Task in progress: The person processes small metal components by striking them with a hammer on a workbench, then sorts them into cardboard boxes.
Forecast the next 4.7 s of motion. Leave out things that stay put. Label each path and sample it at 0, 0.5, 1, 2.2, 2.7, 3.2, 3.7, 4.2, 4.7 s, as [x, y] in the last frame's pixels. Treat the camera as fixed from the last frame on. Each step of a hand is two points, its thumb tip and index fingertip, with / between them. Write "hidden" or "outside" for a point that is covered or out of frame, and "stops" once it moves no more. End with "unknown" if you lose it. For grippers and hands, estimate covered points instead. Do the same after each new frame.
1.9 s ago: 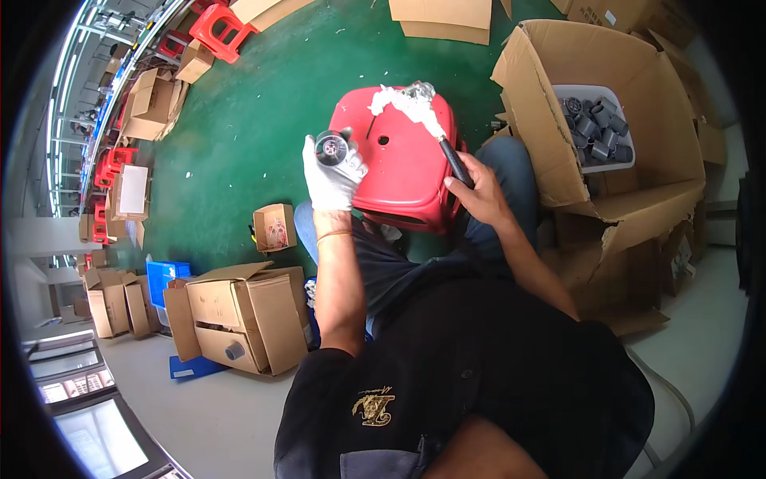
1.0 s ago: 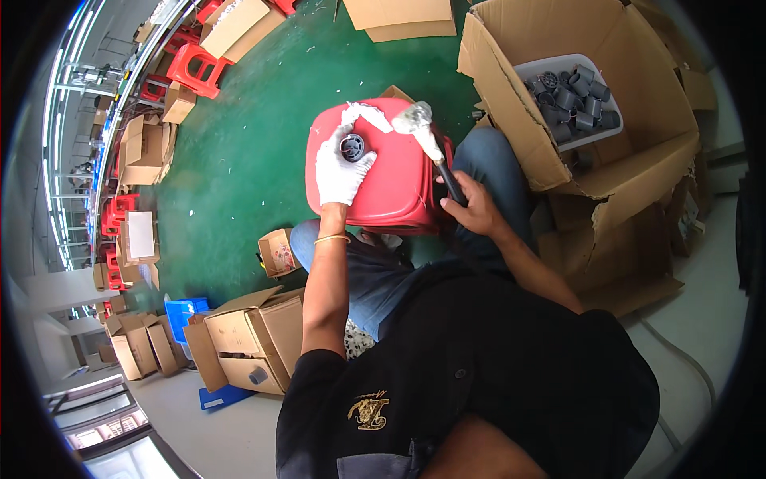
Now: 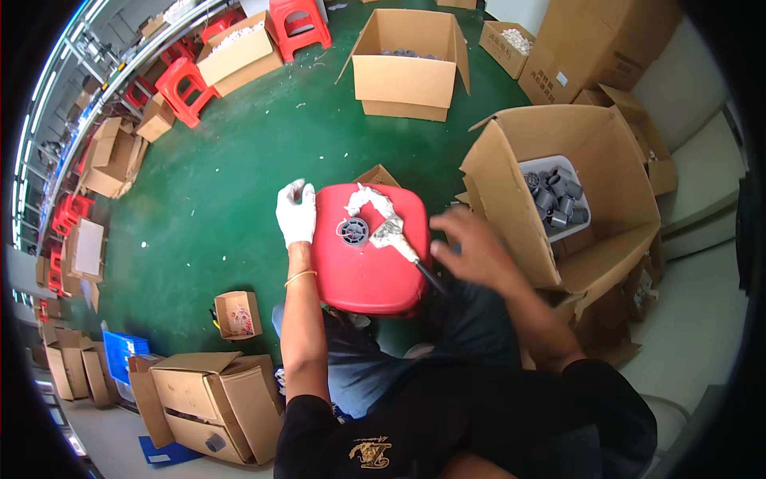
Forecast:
hammer with cloth-wrapped head and black grip: [409, 254] [409, 254] [409, 254] [409, 254] [409, 254] [409, 254] [409, 254] [424, 261] [465, 269]
open cardboard box of gray components: [407, 65] [400, 84] [404, 71] [277, 145] [247, 210] [252, 234] stops
left hand: [303, 193]/[295, 190] [328, 173]/[321, 168] [351, 173]/[336, 164] [368, 174]/[361, 174] [362, 159]/[356, 155] [348, 188]/[342, 177] [300, 242]/[296, 232] [330, 211]/[323, 210] [361, 202]/[344, 201]
right hand: [440, 247]/[435, 225] [433, 87]/[445, 70] [428, 75]/[435, 67] [260, 197]/[266, 190] [272, 271]/[276, 266] [257, 283]/[232, 271] [447, 229]/[443, 211] [438, 278]/[433, 260] [469, 293]/[466, 277]

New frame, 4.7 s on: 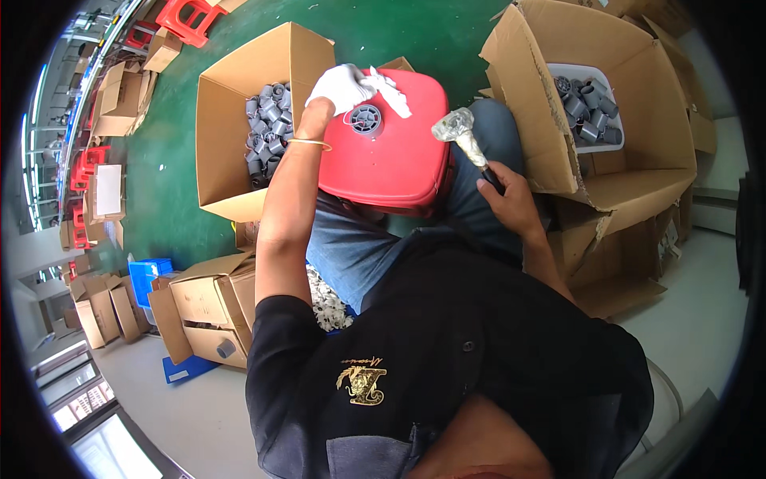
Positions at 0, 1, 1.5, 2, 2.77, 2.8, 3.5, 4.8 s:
hammer with cloth-wrapped head and black grip: [475, 153] [408, 119] stops
gray cylindrical component with wires: [366, 120] [363, 116] [350, 176] [405, 157] [430, 145] [431, 146] [398, 170] [408, 123]
thin metal punch wrapped in white cloth: [383, 87] [287, 167] [310, 174] [328, 173] [337, 161] [338, 159] [292, 167] [276, 150]
left hand: [370, 86]/[352, 86] [280, 145]/[289, 140] [303, 176]/[315, 162] [335, 173]/[351, 170] [349, 164]/[364, 164] [350, 161]/[365, 161] [297, 165]/[312, 161] [284, 149]/[301, 144]
right hand: [482, 186]/[481, 169] [376, 127]/[361, 90] [369, 180]/[346, 146] [403, 152]/[390, 142] [437, 138]/[414, 122] [441, 141]/[418, 124] [396, 166]/[377, 147] [413, 136]/[402, 87]

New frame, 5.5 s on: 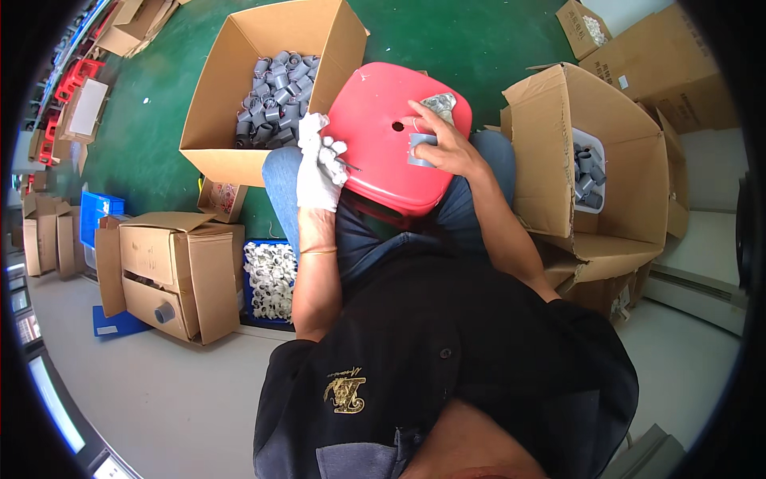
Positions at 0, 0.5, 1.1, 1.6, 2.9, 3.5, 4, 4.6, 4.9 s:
hammer with cloth-wrapped head and black grip: [444, 111] [444, 111] [444, 111] [454, 132] [434, 54] [358, 116] [443, 66] [399, 63] [383, 74]
gray cylindrical component with wires: [423, 150] [418, 114] [405, 118] stops
thin metal punch wrapped in white cloth: [316, 132] [304, 141] [342, 102] [389, 85] [411, 105] [402, 104] [413, 122] [403, 110] [398, 119]
left hand: [310, 134]/[326, 138] [302, 137]/[314, 137] [343, 106]/[333, 80] [373, 96]/[369, 68] [407, 111]/[419, 100] [407, 120]/[406, 105] [417, 114]/[417, 101] [416, 112]/[420, 101] [413, 106]/[415, 96]
right hand: [421, 152]/[413, 107] [413, 128]/[420, 76] [420, 141]/[411, 98] [456, 170]/[464, 142] [431, 101]/[430, 92] [400, 137]/[395, 127] [444, 114]/[441, 97] [406, 116]/[408, 109] [404, 116]/[411, 112]

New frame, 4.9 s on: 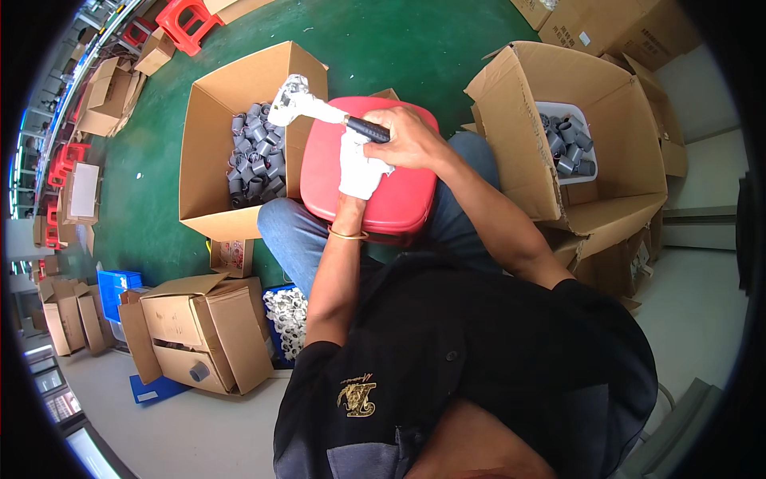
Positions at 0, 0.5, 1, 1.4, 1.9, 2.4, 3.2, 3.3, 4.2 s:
hammer with cloth-wrapped head and black grip: [334, 115] [344, 99] [342, 101] [385, 106] [395, 130] [390, 121] [380, 104] [380, 104] hidden
thin metal punch wrapped in white cloth: [366, 148] [372, 150] [357, 137] [347, 134] [349, 133] [350, 131] [349, 131] [356, 127] [351, 145]
left hand: [377, 132]/[376, 122] [376, 138]/[381, 126] [369, 141]/[370, 130] [339, 126]/[361, 127] [346, 120]/[355, 138] [334, 117]/[345, 122] [346, 126]/[351, 108] [360, 132]/[359, 110] [359, 172]/[337, 127]
right hand: [368, 146]/[374, 140] [371, 140]/[369, 137] [363, 125]/[359, 122] [402, 131]/[401, 118] [413, 153]/[415, 132] [370, 126]/[372, 112] [364, 123]/[362, 132] [363, 123]/[360, 131] [364, 127]/[364, 123]

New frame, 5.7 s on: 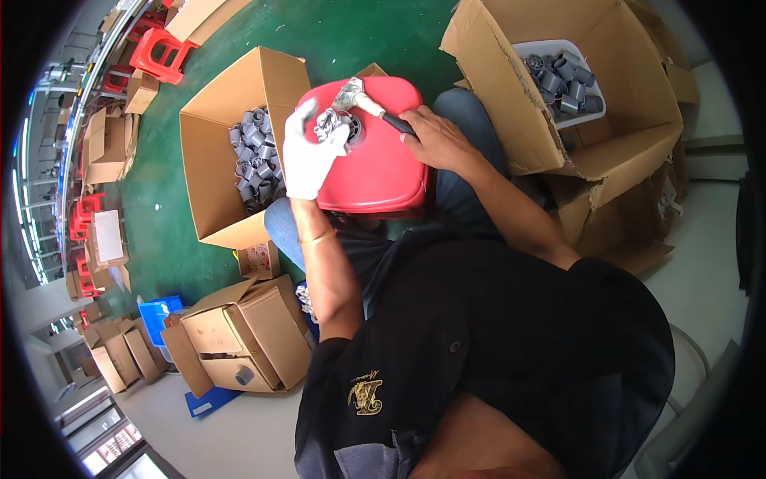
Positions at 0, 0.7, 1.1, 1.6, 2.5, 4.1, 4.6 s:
hammer with cloth-wrapped head and black grip: [377, 110] [409, 101] [386, 92] [372, 101] [387, 118] [387, 124] [387, 124]
gray cylindrical component with wires: [349, 129] hidden hidden hidden [264, 188] hidden hidden
thin metal punch wrapped in white cloth: [332, 125] [328, 119] [338, 114] [345, 111] [241, 179] [234, 219] [232, 216]
left hand: [342, 132]/[314, 107] [349, 109]/[336, 102] [355, 106]/[350, 106] [362, 109]/[358, 109] [230, 190]/[236, 189] [214, 225]/[228, 221] [205, 219]/[222, 217]
right hand: [408, 130]/[409, 118] [440, 141]/[434, 124] [429, 127]/[412, 101] [427, 128]/[407, 101] [424, 145]/[416, 120] [571, 62]/[560, 49] [549, 86]/[544, 72]

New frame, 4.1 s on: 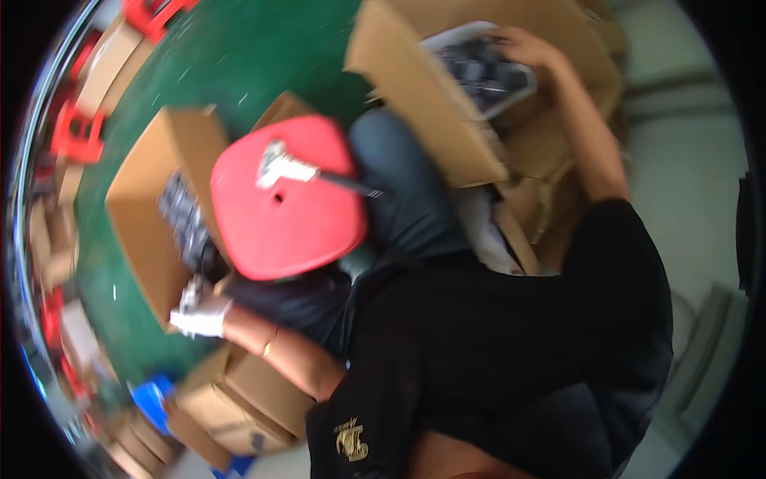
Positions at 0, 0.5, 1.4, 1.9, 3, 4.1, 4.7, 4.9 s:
thin metal punch wrapped in white cloth: [191, 297] [188, 295] [193, 282] [193, 274] [198, 269] [222, 196] [242, 177] [244, 176]
gray cylindrical component with wires: hidden hidden [493, 61] [458, 98] [315, 123] [279, 187] stops
left hand: [174, 308]/[187, 301] [164, 306]/[179, 299] [169, 293]/[184, 290] [188, 254]/[184, 277] [175, 284]/[188, 281] [190, 197]/[218, 198] [248, 167]/[259, 167] [259, 167]/[255, 163]
right hand: [503, 48]/[489, 35] [479, 73]/[472, 59] [497, 75]/[492, 57] [442, 131]/[452, 63] [332, 90]/[298, 119] [338, 176]/[319, 139] [362, 179]/[350, 145] [359, 181]/[344, 151]

